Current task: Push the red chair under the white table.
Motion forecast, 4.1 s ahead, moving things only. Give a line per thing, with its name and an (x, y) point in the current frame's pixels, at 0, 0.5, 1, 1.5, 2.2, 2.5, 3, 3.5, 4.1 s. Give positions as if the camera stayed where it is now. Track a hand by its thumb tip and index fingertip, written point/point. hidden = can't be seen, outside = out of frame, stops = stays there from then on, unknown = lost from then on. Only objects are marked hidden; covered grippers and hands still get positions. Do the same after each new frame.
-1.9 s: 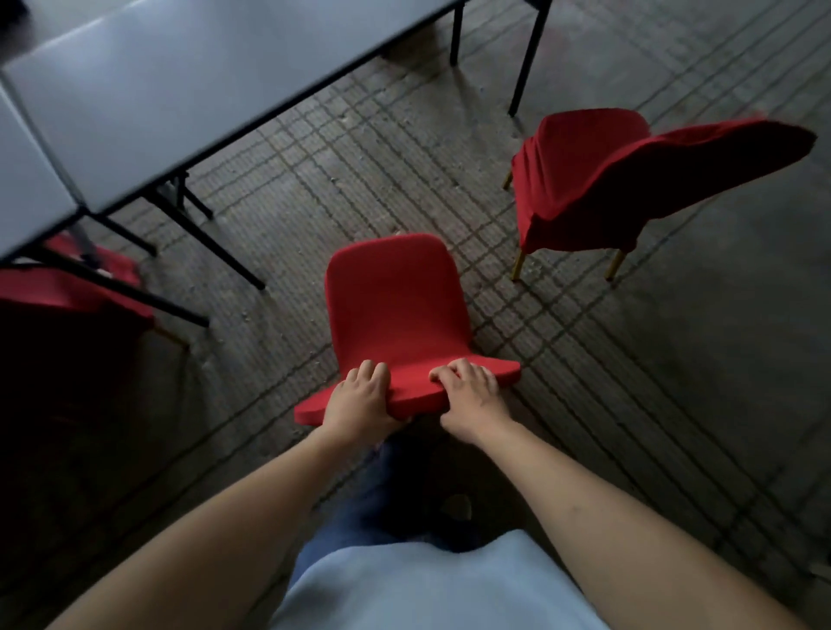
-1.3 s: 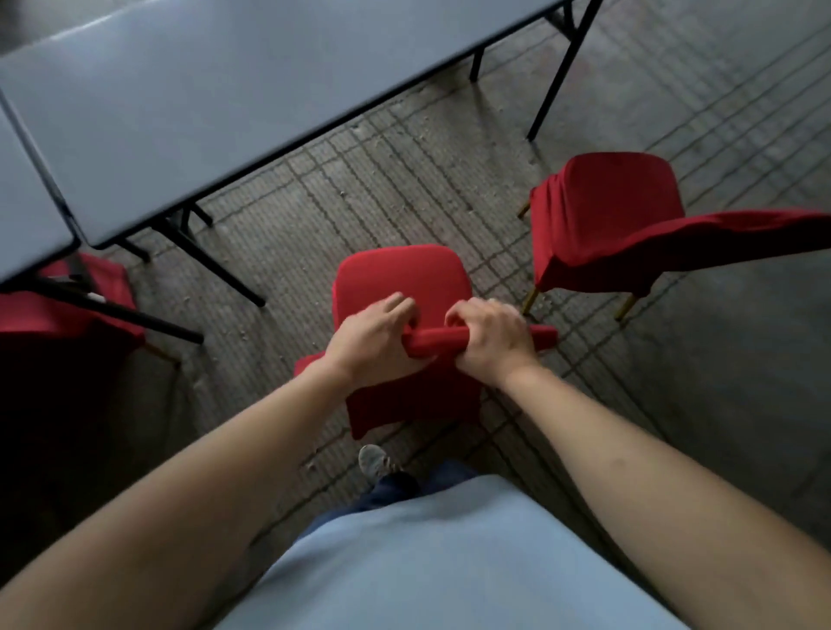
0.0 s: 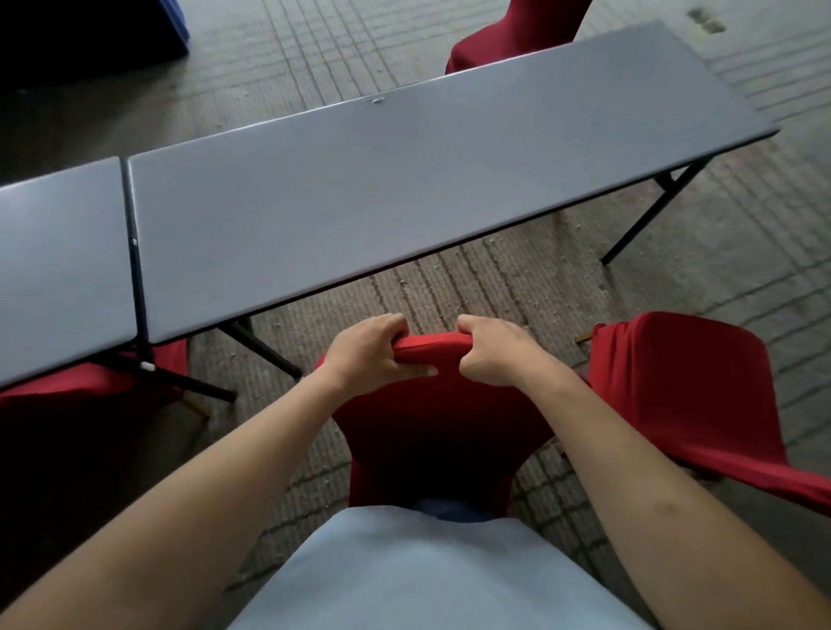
red covered chair: (432, 409) (400, 482) (304, 462) (277, 355) (260, 243) (265, 265) (283, 288) stops
left hand: (436, 372)/(396, 345) (404, 485)/(379, 452) (324, 513)/(298, 482) (287, 396)/(266, 377) (248, 227)/(222, 220) (256, 250)/(237, 243) (274, 317)/(265, 297) (272, 307)/(263, 288) (259, 311)/(246, 291)
right hand: (474, 362)/(466, 346) (445, 460)/(435, 444) (368, 488)/(354, 479) (324, 372)/(310, 362) (281, 210)/(271, 199) (291, 231)/(280, 222) (314, 292)/(299, 283) (308, 286)/(297, 280) (300, 296)/(300, 281)

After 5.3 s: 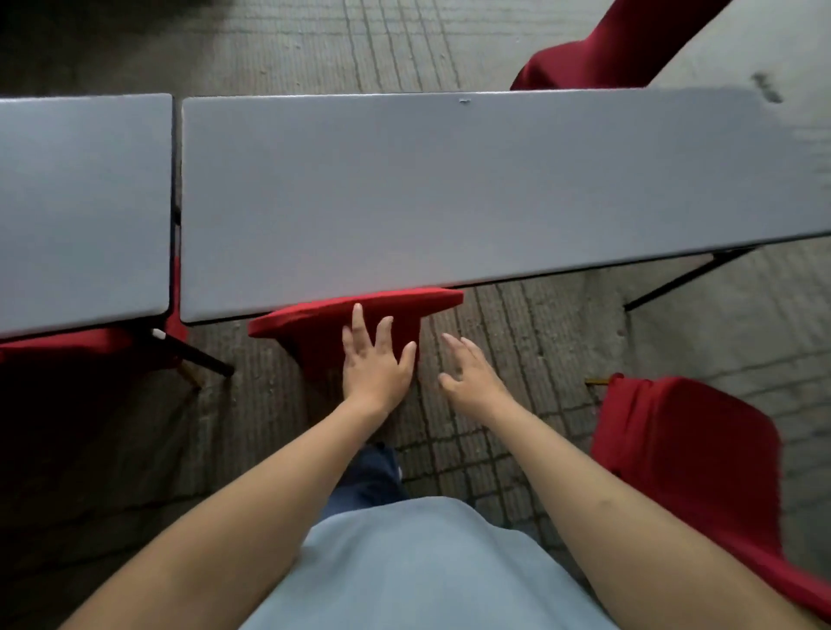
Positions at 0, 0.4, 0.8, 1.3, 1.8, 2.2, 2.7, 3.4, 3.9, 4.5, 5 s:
red covered chair: (695, 468) (695, 468) (695, 468) (695, 468) (698, 489) (688, 480) (684, 475) (690, 453) (704, 429) (710, 406) (713, 414)
left hand: (410, 344)/(382, 315) (575, 547)/(549, 499) outside outside outside outside outside outside outside outside outside
right hand: (439, 374)/(446, 335) (604, 583)/(617, 533) outside outside outside outside outside outside outside outside outside

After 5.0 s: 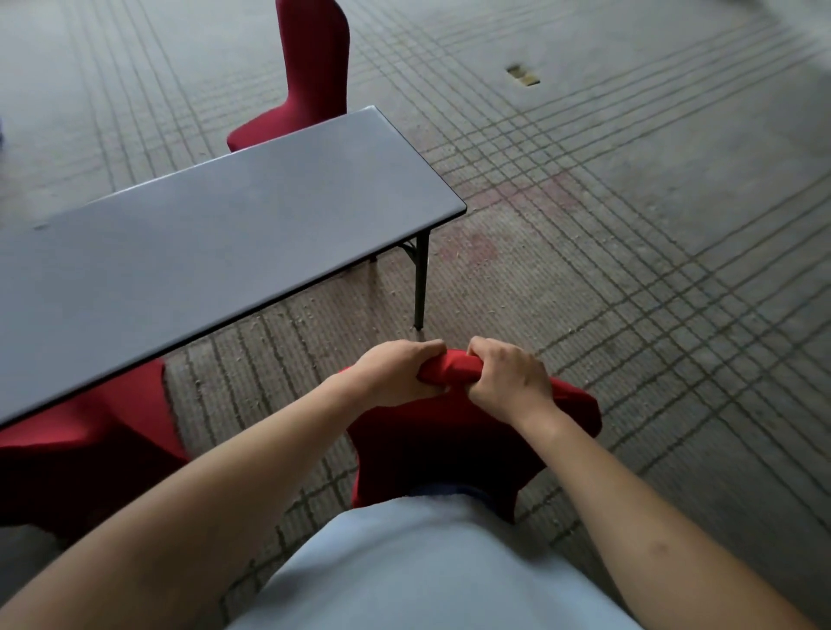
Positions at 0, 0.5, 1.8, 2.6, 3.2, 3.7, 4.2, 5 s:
red covered chair: (448, 429) (398, 541) (107, 394) (97, 402) (76, 395) (93, 389) (114, 380) (128, 385)
left hand: (447, 391)/(437, 365) (372, 560)/(374, 504) (39, 348)/(29, 340) (16, 387)/outside outside (16, 407)/(24, 381) (55, 387)/(35, 376) (51, 374)/(44, 373)
right hand: (462, 376)/(473, 365) (414, 548)/(404, 532) (73, 332)/(66, 326) (52, 360)/(48, 350) (21, 372)/(7, 365) (45, 386)/(39, 376) (82, 390)/(68, 357) (96, 403)/(89, 347)

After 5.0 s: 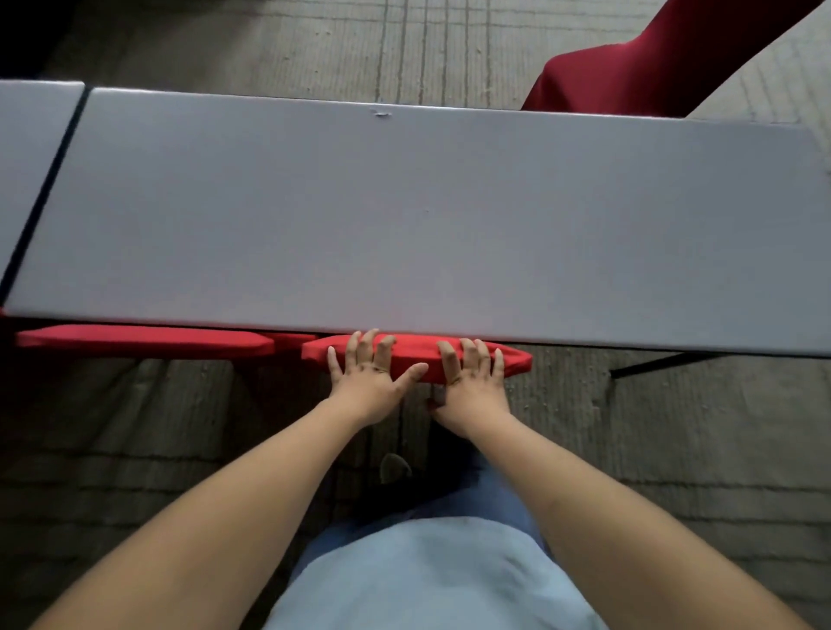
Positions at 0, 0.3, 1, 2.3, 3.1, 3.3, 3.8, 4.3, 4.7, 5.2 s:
red covered chair: (415, 355) (432, 251) stops
left hand: (421, 365)/(390, 335) (421, 366)/(395, 343) (827, 480)/(804, 446) outside outside outside outside outside outside outside
right hand: (428, 401)/(445, 337) (438, 404)/(446, 339) outside outside outside outside outside outside outside outside

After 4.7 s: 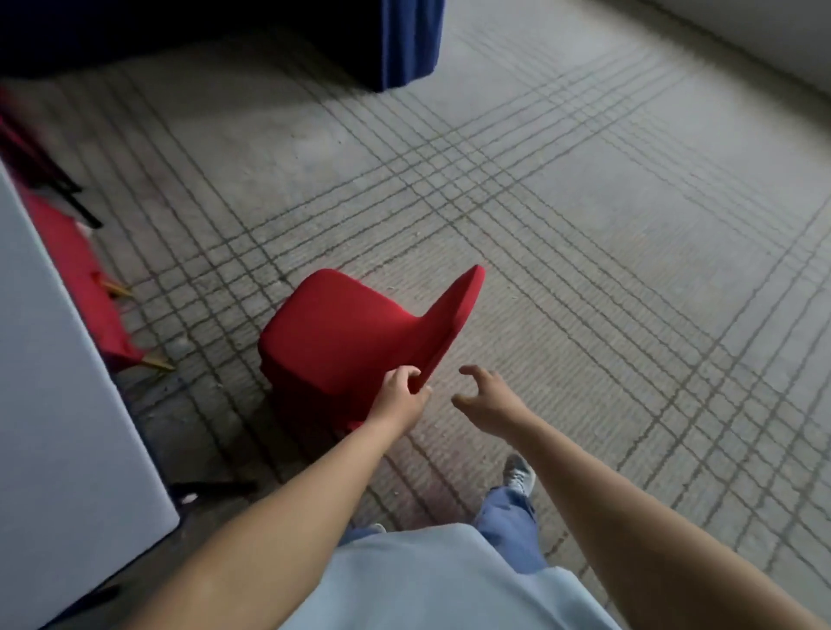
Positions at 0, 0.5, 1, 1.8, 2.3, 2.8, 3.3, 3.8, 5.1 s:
red chair with full-length cover: (364, 344) (364, 344) (369, 341) (335, 316) (294, 288) (273, 276) (297, 288) (268, 318) (147, 361)
left hand: (427, 391)/(417, 376) (464, 344)/(435, 343) (457, 348)/(426, 340) (346, 267)/(318, 267) (226, 180)/(194, 189) (199, 156)/(171, 172) (267, 204)/(236, 219) (289, 257)/(260, 279) outside
right hand: (455, 399)/(463, 371) (489, 325)/(468, 305) (478, 321)/(457, 309) (360, 239)/(346, 228) (229, 158)/(220, 147) (202, 138)/(204, 137) (280, 180)/(264, 178) (295, 227)/(277, 231) outside

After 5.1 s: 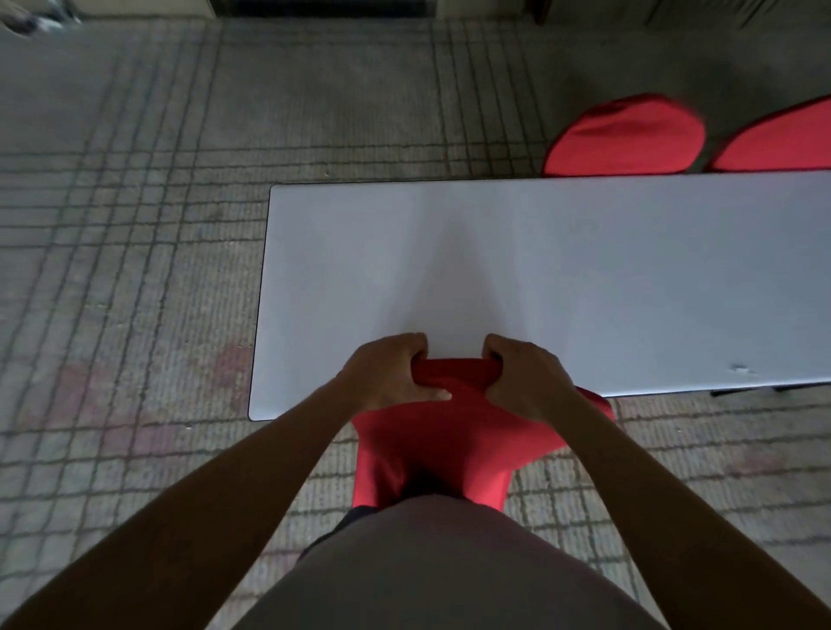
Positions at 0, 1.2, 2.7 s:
red chair with full-length cover: (448, 426) (441, 459) (428, 440)
left hand: (449, 396)/(417, 363) (421, 484)/(398, 446) (402, 458)/(380, 427)
right hand: (495, 388)/(493, 367) (476, 488)/(465, 465) (439, 451)/(452, 422)

